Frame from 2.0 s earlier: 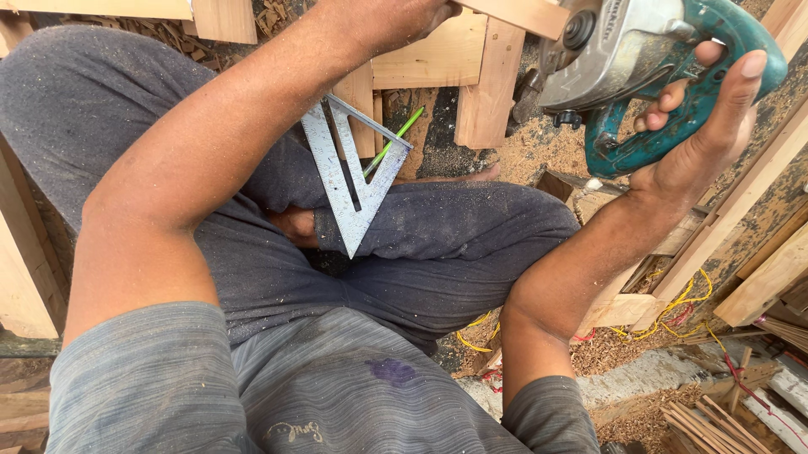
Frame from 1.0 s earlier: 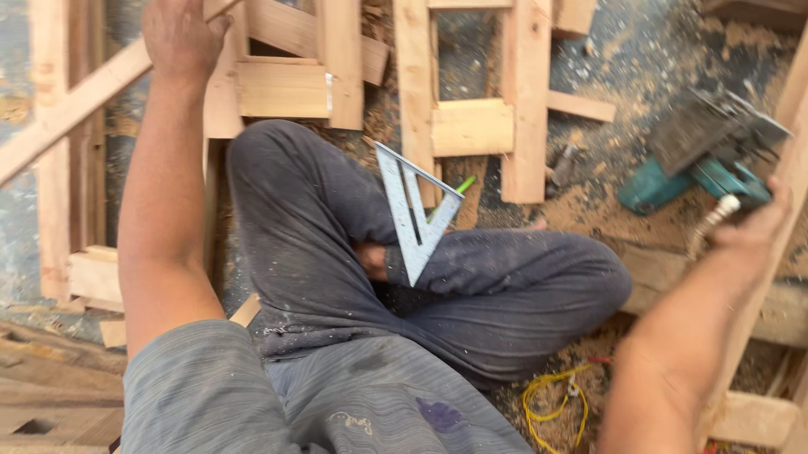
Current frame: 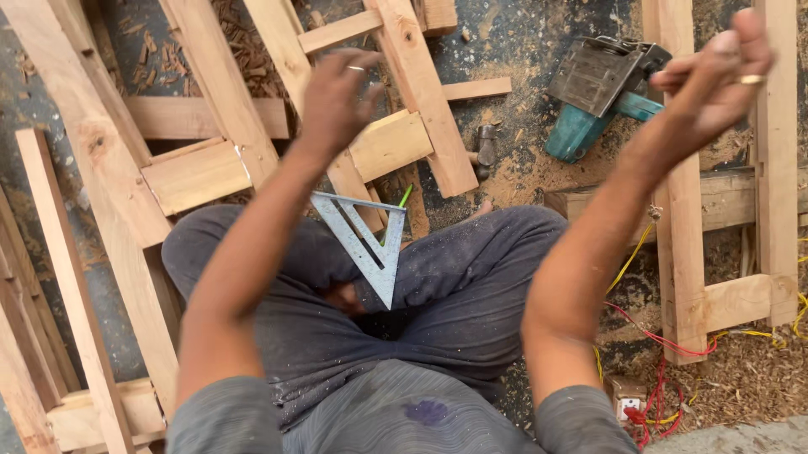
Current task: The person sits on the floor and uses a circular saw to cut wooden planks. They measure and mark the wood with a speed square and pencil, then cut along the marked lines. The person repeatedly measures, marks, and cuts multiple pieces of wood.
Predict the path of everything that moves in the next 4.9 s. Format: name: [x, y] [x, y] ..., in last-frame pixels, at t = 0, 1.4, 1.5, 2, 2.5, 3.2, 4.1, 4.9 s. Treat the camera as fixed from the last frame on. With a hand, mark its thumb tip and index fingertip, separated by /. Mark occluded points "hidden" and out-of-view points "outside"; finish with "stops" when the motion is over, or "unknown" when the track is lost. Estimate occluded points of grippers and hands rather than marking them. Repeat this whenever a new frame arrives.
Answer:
short wooden crosspiece: hidden [192, 77] [158, 78] [147, 72] [155, 62] [163, 57] [177, 68] [193, 60]
left hand: [375, 91]/[369, 61] [181, 84]/[190, 65] [146, 77]/[157, 58] [148, 62]/[153, 72] [163, 57]/[168, 61] [171, 53]/[187, 66] [197, 53]/[211, 67] [187, 48]/[237, 64]
right hand: [706, 60]/[715, 42] [563, 52]/[552, 52] [553, 59]/[546, 59] [509, 93]/[510, 91] [502, 99]/[506, 97] [496, 103]/[500, 98] [479, 103]/[485, 98] [476, 102]/[482, 98]

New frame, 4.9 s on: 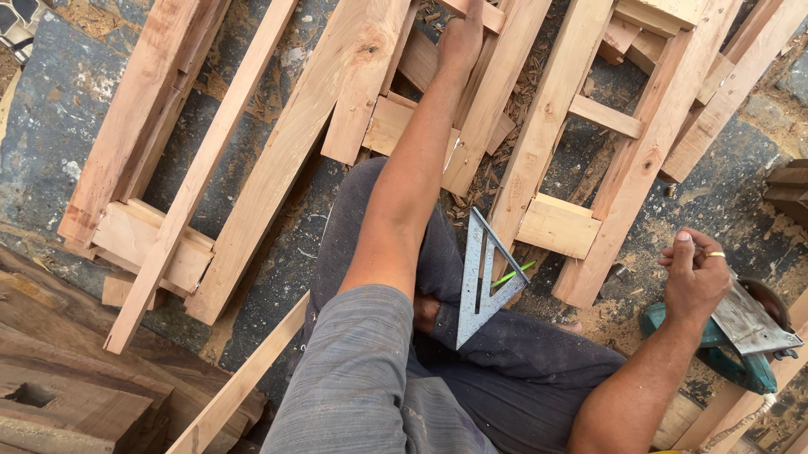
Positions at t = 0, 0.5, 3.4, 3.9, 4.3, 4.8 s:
short wooden crosspiece: [475, 10] outside hidden hidden hidden outside
small ladder-like wooden frame: [442, 50] [458, 17] [461, 56] [460, 62] [460, 68] [449, 10]
green pencil: [511, 275] [511, 275] [511, 275] [511, 275] [527, 281] [553, 282]
left hand: outside/[491, 39] outside [433, 33]/outside unknown
right hand: [687, 235]/[688, 233] [595, 159]/[592, 158] [598, 96]/[586, 105] [557, 259]/[559, 268] [527, 265]/[531, 286] [556, 266]/[552, 276]

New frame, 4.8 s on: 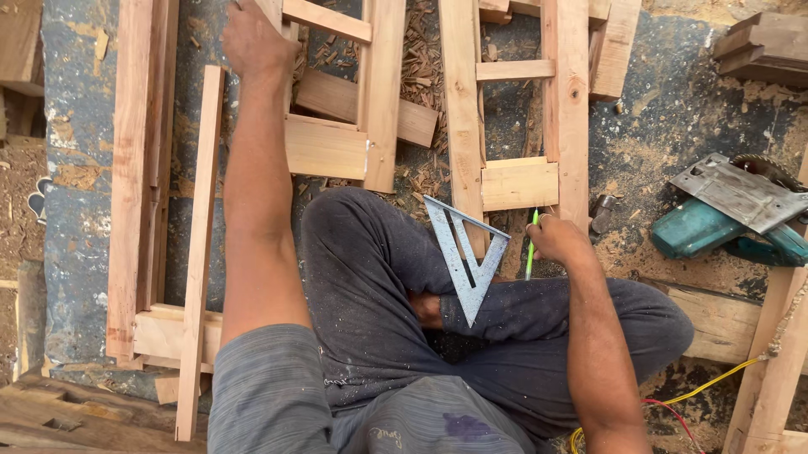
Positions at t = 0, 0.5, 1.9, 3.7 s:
short wooden crosspiece: [328, 19] hidden [495, 54] [625, 143]
small ladder-like wooden frame: [328, 57] hidden [503, 51] [623, 136]
green pencil: [532, 243] [578, 200] [750, 365] hidden
right hand: [532, 227]/[538, 237] [587, 181]/[609, 159] [746, 340]/[747, 345] unknown

